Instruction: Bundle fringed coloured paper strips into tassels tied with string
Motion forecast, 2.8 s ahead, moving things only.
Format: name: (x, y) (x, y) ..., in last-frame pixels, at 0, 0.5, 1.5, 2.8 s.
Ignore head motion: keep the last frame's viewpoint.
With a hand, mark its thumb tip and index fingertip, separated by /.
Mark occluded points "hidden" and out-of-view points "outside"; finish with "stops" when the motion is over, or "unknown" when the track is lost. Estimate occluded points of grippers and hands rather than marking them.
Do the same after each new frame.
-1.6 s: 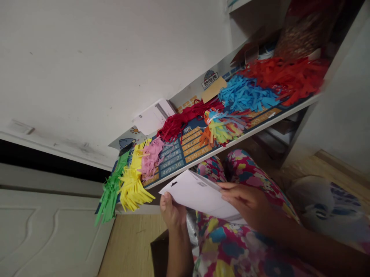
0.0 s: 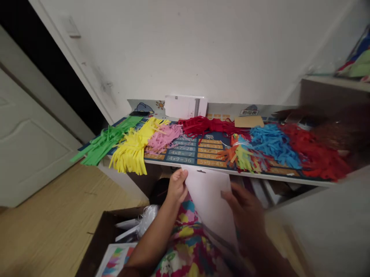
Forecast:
white packet printed with tassel garlands: (213, 206) (203, 199) (219, 201) (225, 197)
left hand: (188, 170)/(190, 170) (181, 171)/(180, 176) (204, 177)/(204, 177) (214, 185)/(208, 192)
right hand: (223, 191)/(219, 184) (220, 199)/(208, 194) (239, 178)/(243, 188) (234, 179)/(234, 186)

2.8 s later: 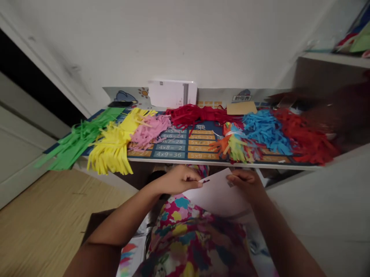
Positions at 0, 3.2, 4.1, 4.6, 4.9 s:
white packet printed with tassel garlands: (219, 196) (188, 232) (196, 224) (193, 239) (194, 239)
tan cardboard sheet: (242, 109) (196, 177) (193, 182) (185, 195) (186, 197)
left hand: (206, 184)/(200, 192) (138, 208)/(145, 212) (140, 209)/(140, 217) (136, 222)/(141, 226) (139, 223)/(143, 227)
right hand: (227, 175)/(228, 181) (209, 159)/(212, 167) (196, 167)/(193, 181) (195, 171)/(190, 172) (197, 174)/(194, 177)

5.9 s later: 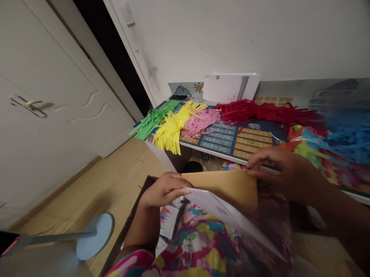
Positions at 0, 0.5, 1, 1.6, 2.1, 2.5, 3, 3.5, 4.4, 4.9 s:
white packet printed with tassel garlands: (231, 219) (232, 218) (233, 217) (234, 216) (227, 181) (237, 175) (238, 175) (236, 173) (226, 188) (224, 189)
tan cardboard sheet: (225, 188) (223, 183) (229, 186) (211, 181) (225, 156) (232, 154) (232, 155) (232, 155) (222, 175) (222, 168)
left hand: (191, 192)/(193, 196) (191, 191)/(193, 194) (197, 194)/(199, 196) (202, 196)/(206, 199) (205, 173)/(196, 186) (213, 174)/(207, 186) (216, 175)/(212, 186) (219, 179)/(216, 184) (218, 188)/(211, 192) (187, 180)/(186, 180)
right hand: (246, 169)/(248, 167) (245, 167)/(240, 168) (238, 167)/(235, 164) (218, 177)/(218, 181) (242, 166)/(240, 166) (219, 177)/(223, 180) (220, 176)/(223, 179) (220, 175)/(222, 178) (231, 184)/(232, 182) (284, 210)/(261, 194)

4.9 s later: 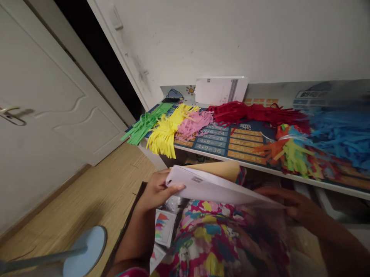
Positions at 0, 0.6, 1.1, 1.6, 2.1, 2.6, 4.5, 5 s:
white packet printed with tassel garlands: (220, 190) (243, 132) (240, 140) (243, 138) (249, 131) (256, 134) (271, 148) (267, 175)
tan cardboard sheet: (217, 169) (156, 133) (199, 120) (202, 123) stops
multicoloured tied tassel bundle: (292, 150) (292, 150) (285, 141) (297, 147) (267, 164) (268, 178) hidden hidden
left hand: (183, 184)/(182, 184) (153, 148)/(149, 149) (190, 115)/(190, 114) (235, 148)/(235, 136) (254, 145)/(255, 139) (260, 154)/(264, 146) (272, 171)/(280, 163) (249, 153)/(241, 150)
right hand: (277, 207)/(256, 193) (263, 161)/(253, 154) (283, 140)/(283, 135) (295, 136)/(303, 119) (271, 180)/(256, 164) (263, 166)/(263, 154) unknown

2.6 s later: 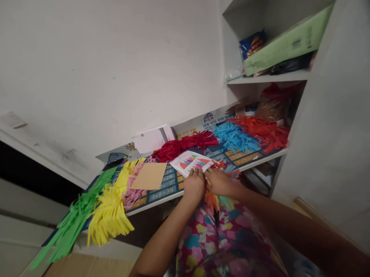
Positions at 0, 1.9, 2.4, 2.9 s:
white packet printed with tassel garlands: (193, 163) (204, 169) (212, 192) (207, 184)
left hand: (200, 177)/(200, 170) (211, 187)/(213, 177) (188, 185)/(187, 183) (194, 214)/(190, 203)

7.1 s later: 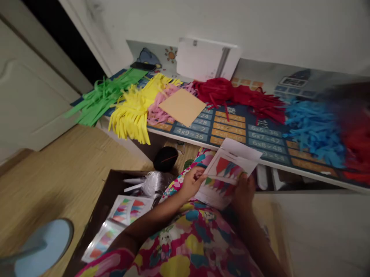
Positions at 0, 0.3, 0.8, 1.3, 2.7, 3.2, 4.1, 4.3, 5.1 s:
white packet printed with tassel garlands: (225, 175) (223, 176) (227, 180) (223, 180) (225, 183) (225, 185) (229, 191) (226, 191) (221, 194)
left hand: (207, 175)/(204, 173) (206, 165)/(201, 164) (211, 163)/(204, 160) (211, 165)/(209, 147) (212, 155)/(217, 155) (219, 162)/(222, 163) (229, 172)/(226, 165) (228, 176)/(227, 164) (223, 177)/(225, 164)
right hand: (243, 175)/(238, 171) (240, 175)/(242, 165) (251, 176)/(253, 168) (240, 176)/(249, 163) (248, 171)/(244, 164) (247, 172)/(242, 168) (237, 175)/(230, 169) (232, 174)/(223, 168) (225, 174)/(219, 173)

